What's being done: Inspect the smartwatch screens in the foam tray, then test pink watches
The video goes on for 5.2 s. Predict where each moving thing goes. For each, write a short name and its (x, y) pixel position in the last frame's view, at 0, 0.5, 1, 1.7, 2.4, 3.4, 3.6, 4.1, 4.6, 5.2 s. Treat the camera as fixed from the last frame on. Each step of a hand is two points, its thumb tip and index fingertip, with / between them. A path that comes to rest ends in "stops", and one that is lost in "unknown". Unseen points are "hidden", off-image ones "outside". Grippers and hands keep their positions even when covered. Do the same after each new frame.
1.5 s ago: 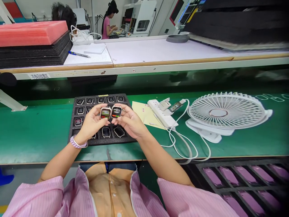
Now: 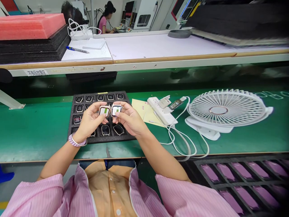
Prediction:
right hand: (114, 114)/(114, 105) (115, 110)/(115, 104) (116, 111)/(114, 103) (113, 116)/(114, 102) (115, 114)/(114, 104) (114, 110)/(115, 104) (113, 114)/(116, 103) (112, 112)/(116, 104) (115, 104)/(113, 106) (110, 117)/(112, 107)

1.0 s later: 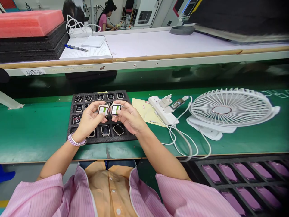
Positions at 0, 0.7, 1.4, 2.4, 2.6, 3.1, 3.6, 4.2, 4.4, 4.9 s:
right hand: (115, 112)/(114, 103) (113, 116)/(113, 102) (115, 115)/(113, 104) (114, 110)/(115, 104) (112, 115)/(115, 103) (112, 112)/(115, 104) (115, 104)/(113, 106) (110, 117)/(112, 107) (110, 115)/(112, 107) (112, 118)/(112, 107)

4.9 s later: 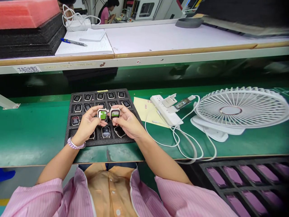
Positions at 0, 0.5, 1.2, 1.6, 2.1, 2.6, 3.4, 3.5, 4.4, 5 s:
silver smartwatch: (103, 115) (102, 115) (101, 113) (102, 112) (102, 112) (100, 116) (121, 115) (118, 115) hidden hidden
silver smartwatch: (115, 114) (115, 114) (116, 114) (118, 112) (119, 111) (118, 116) (134, 114) (131, 114) stops
silver smartwatch: (92, 135) (92, 135) (92, 135) (92, 135) (92, 135) (92, 135) (92, 135) (92, 135) (91, 133) (90, 105)
silver smartwatch: (106, 131) (106, 131) (106, 131) (106, 131) (106, 131) (106, 131) (106, 131) (106, 131) (104, 133) (106, 108)
left hand: (103, 119)/(102, 107) (104, 117)/(102, 108) (102, 114)/(101, 105) (103, 118)/(101, 104) (103, 117)/(101, 104) (102, 113)/(100, 109) (123, 122)/(121, 112) (119, 122)/(117, 112) (91, 135)/(86, 132) (95, 105)/(93, 102)
right hand: (112, 120)/(112, 108) (112, 119)/(113, 108) (113, 118)/(114, 108) (115, 117)/(117, 106) (115, 117)/(116, 106) (115, 112)/(115, 110) (130, 118)/(127, 109) (129, 119)/(125, 108) (102, 136)/(107, 131) (106, 107)/(105, 102)

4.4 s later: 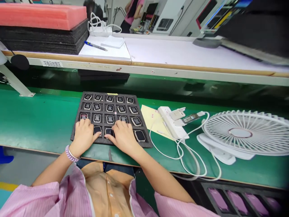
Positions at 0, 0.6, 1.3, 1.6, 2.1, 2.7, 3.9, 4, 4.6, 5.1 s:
silver smartwatch: (97, 130) (102, 102) (103, 110) (103, 110) (103, 110) (107, 103) (111, 106) (111, 106) (107, 104) (107, 105)
silver smartwatch: (109, 132) (117, 108) (117, 110) (118, 109) (119, 109) (133, 104) (140, 107) (137, 108) (129, 106) (129, 106)
left hand: (97, 132)/(92, 128) (107, 104)/(105, 101) (106, 114)/(105, 105) (106, 114)/(106, 105) (106, 114)/(105, 105) (110, 108)/(111, 98) (116, 109)/(113, 97) (116, 109)/(112, 96) (113, 107)/(109, 96) (113, 108)/(109, 97)
right hand: (107, 135)/(112, 131) (118, 106)/(116, 103) (119, 113)/(112, 107) (119, 112)/(113, 106) (120, 112)/(113, 106) (131, 107)/(121, 100) (135, 108)/(125, 99) (134, 109)/(123, 100) (127, 108)/(117, 99) (128, 108)/(118, 100)

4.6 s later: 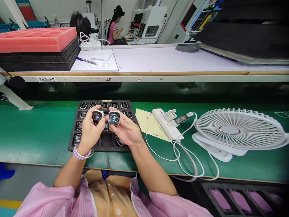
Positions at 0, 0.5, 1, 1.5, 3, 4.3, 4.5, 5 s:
silver smartwatch: (97, 116) (98, 117) (98, 117) (101, 112) (105, 118) stops
left hand: (104, 118)/(100, 107) (105, 118)/(101, 107) (105, 118)/(101, 107) (106, 115)/(102, 104) (108, 119)/(105, 113) stops
right hand: (116, 118)/(107, 109) (117, 118)/(109, 110) (117, 118)/(109, 109) (119, 112)/(113, 106) (115, 123)/(113, 113) (115, 120)/(115, 113) (115, 119)/(115, 113) (115, 122)/(114, 113)

